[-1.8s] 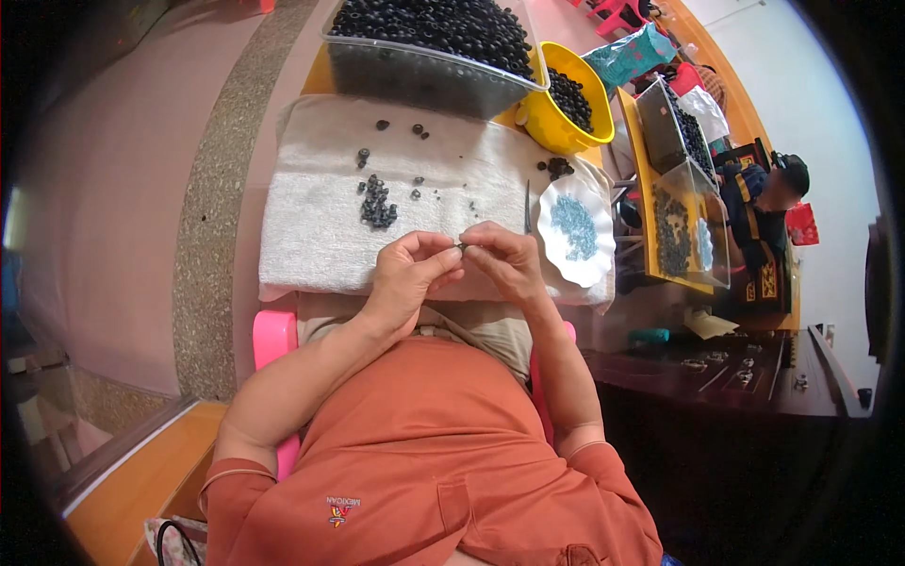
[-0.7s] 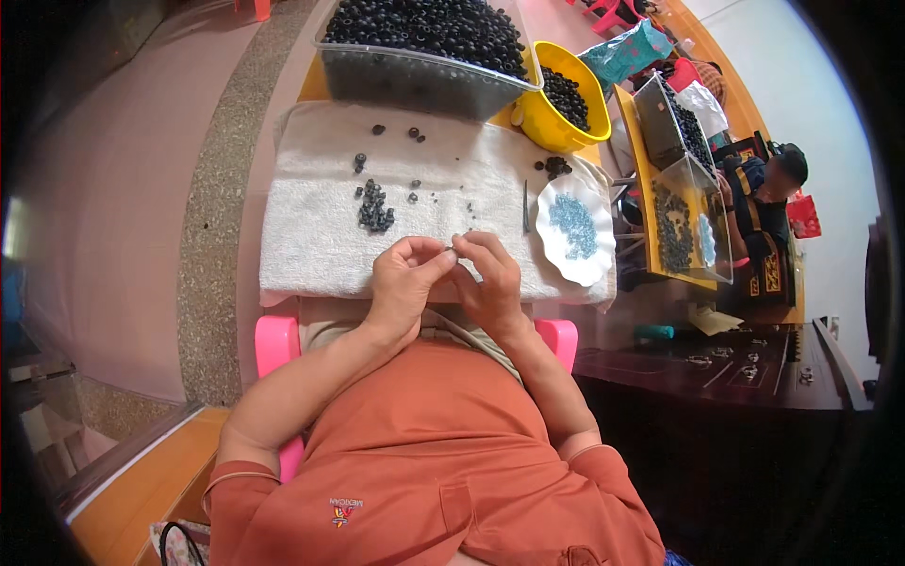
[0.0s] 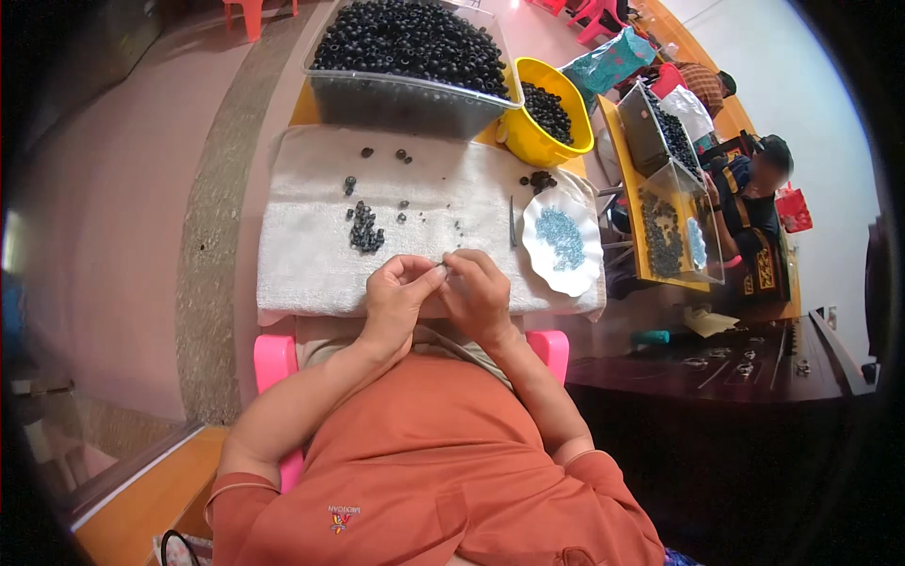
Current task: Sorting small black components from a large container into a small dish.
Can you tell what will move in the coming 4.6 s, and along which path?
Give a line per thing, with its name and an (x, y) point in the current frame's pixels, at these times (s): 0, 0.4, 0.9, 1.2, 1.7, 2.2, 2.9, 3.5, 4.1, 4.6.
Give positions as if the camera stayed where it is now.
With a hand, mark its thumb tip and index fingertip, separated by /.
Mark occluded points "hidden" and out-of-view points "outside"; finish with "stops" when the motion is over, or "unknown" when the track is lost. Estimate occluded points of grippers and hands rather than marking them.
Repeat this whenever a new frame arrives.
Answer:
small black component: (351, 181) (351, 181) (351, 181) (351, 181) (351, 181) (351, 181) (382, 190) hidden hidden hidden
right hand: (446, 279)/(451, 257) (447, 279)/(453, 261) (557, 132)/(561, 119) (532, 146)/(533, 133) (425, 227)/(419, 212) (411, 199)/(399, 193) (388, 198)/(385, 188) (438, 279)/(443, 262) (443, 283)/(448, 267) (444, 286)/(443, 269)

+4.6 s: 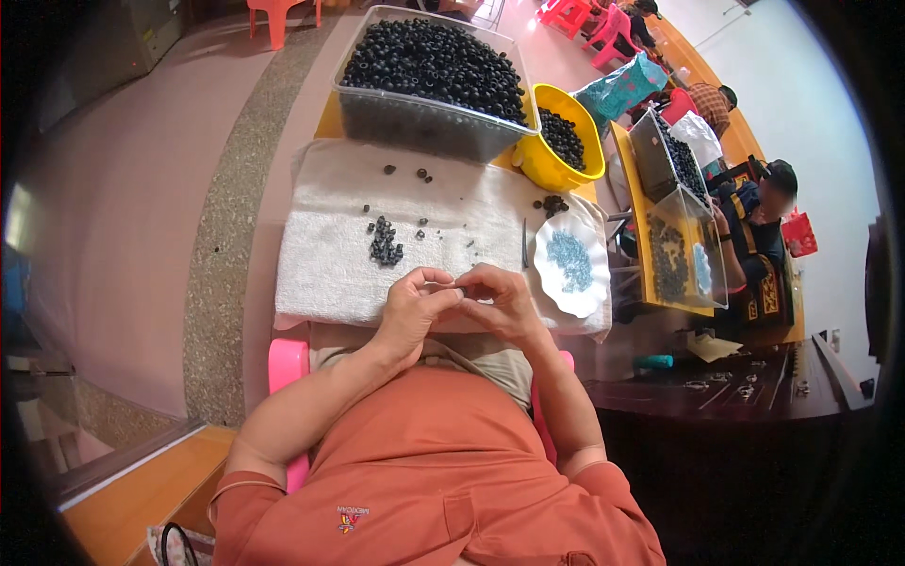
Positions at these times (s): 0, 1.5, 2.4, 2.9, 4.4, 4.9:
right hand: (458, 303)/(457, 287) (515, 287)/(519, 274) (556, 269)/(556, 264) stops

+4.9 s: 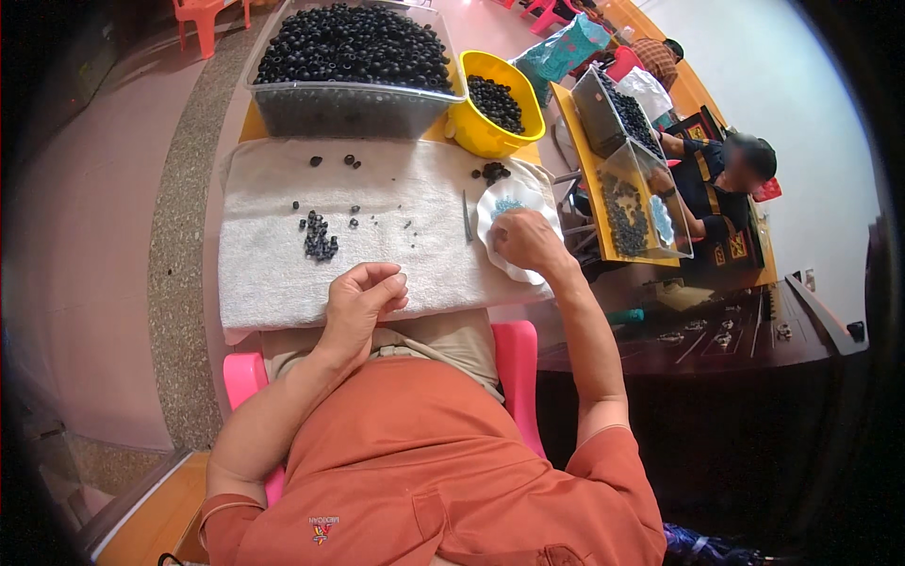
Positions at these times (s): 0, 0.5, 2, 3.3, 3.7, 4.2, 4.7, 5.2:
tiny light blue insert: hidden (503, 230) (405, 274) hidden hidden hidden hidden hidden
right hand: (503, 238)/(499, 233) (510, 234)/(505, 226) (417, 283)/(409, 278) (419, 285)/(411, 278) (417, 284)/(403, 265) (345, 173)/(339, 162) (332, 179)/(321, 168) (367, 174)/(360, 166)

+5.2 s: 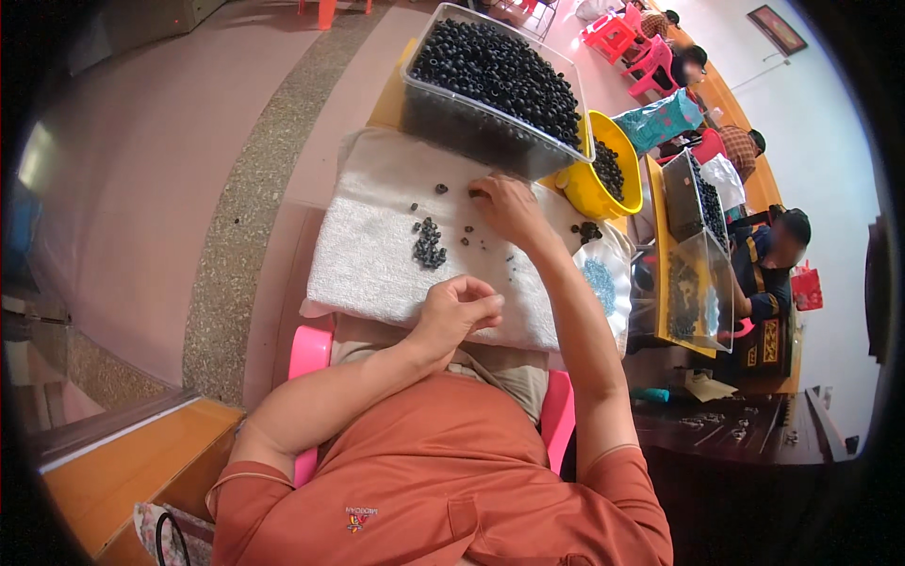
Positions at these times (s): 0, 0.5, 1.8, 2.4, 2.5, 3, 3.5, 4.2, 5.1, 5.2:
small black ring component: (486, 196) (486, 196) hidden hidden hidden hidden (526, 286) (515, 301) (509, 294) (509, 294)
right hand: (481, 199)/(475, 189) (490, 203)/(485, 193) (509, 236)/(504, 226) (521, 260)/(518, 252) (523, 263)/(521, 254) (530, 276)/(524, 266) (520, 293)/(521, 283) (507, 307)/(506, 297) (491, 306)/(502, 285) (490, 306)/(501, 286)

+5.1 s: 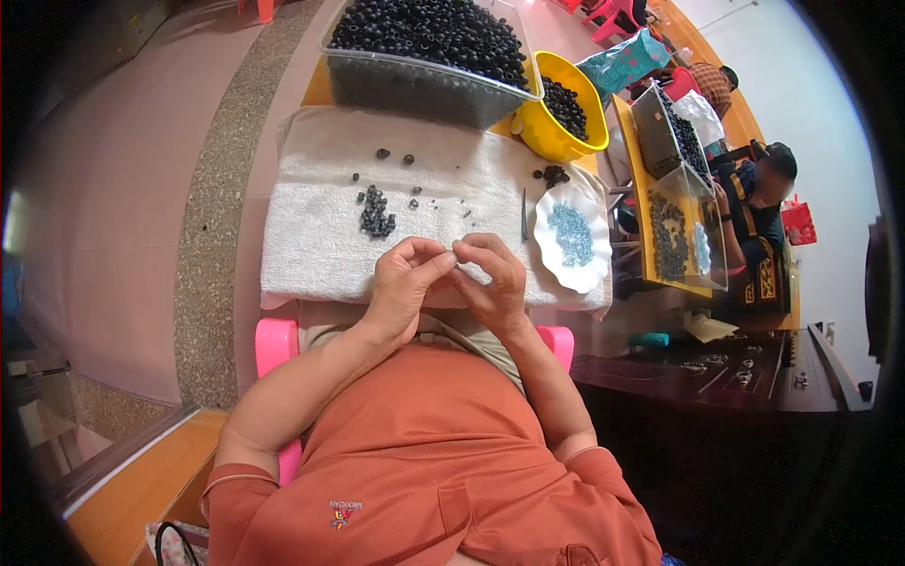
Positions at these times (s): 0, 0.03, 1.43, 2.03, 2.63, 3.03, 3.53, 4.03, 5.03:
round black cap component: (409, 158) (409, 158) (409, 158) (409, 158) (409, 158) (409, 158) (418, 166) (417, 171) (415, 180)
round black cap component: (382, 153) (382, 153) (382, 153) (382, 153) (382, 153) (382, 153) (382, 153) (382, 153) (443, 196)
right hand: (453, 268)/(459, 244) (451, 269)/(458, 245) (454, 262)/(459, 242) (522, 208)/(527, 192) (504, 170)/(504, 160) (432, 173)/(431, 162) (420, 175)/(421, 163) (403, 167)/(397, 150) (444, 206)/(445, 191)

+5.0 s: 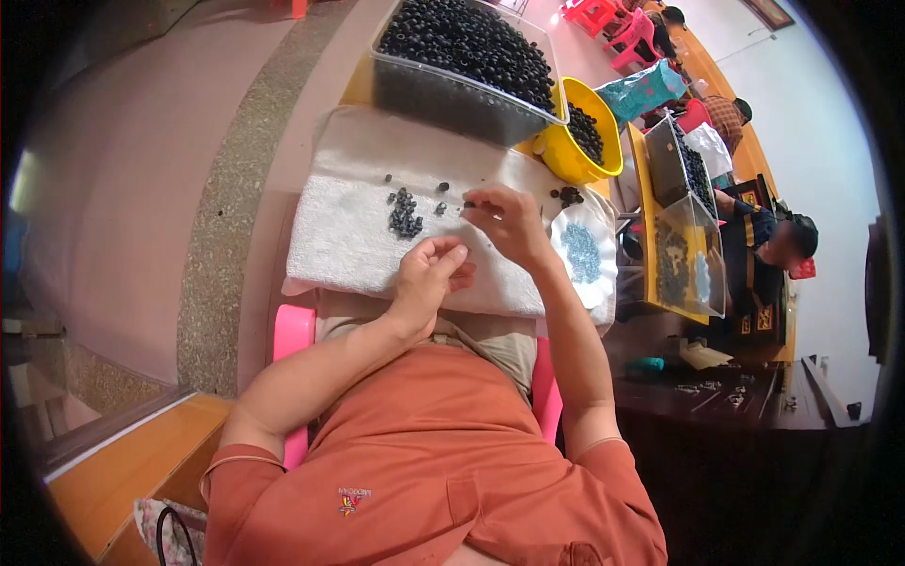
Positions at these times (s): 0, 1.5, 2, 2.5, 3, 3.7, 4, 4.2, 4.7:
round black cap component: (470, 205) hidden (487, 221) stops
right hand: (468, 214)/(470, 201) (486, 236)/(482, 220) (467, 271)/(472, 250) (552, 263)/(556, 253) (573, 270)/(573, 263) (573, 261)/(569, 261) (569, 258)/(566, 257) (566, 256)/(566, 256) (570, 262)/(563, 255)

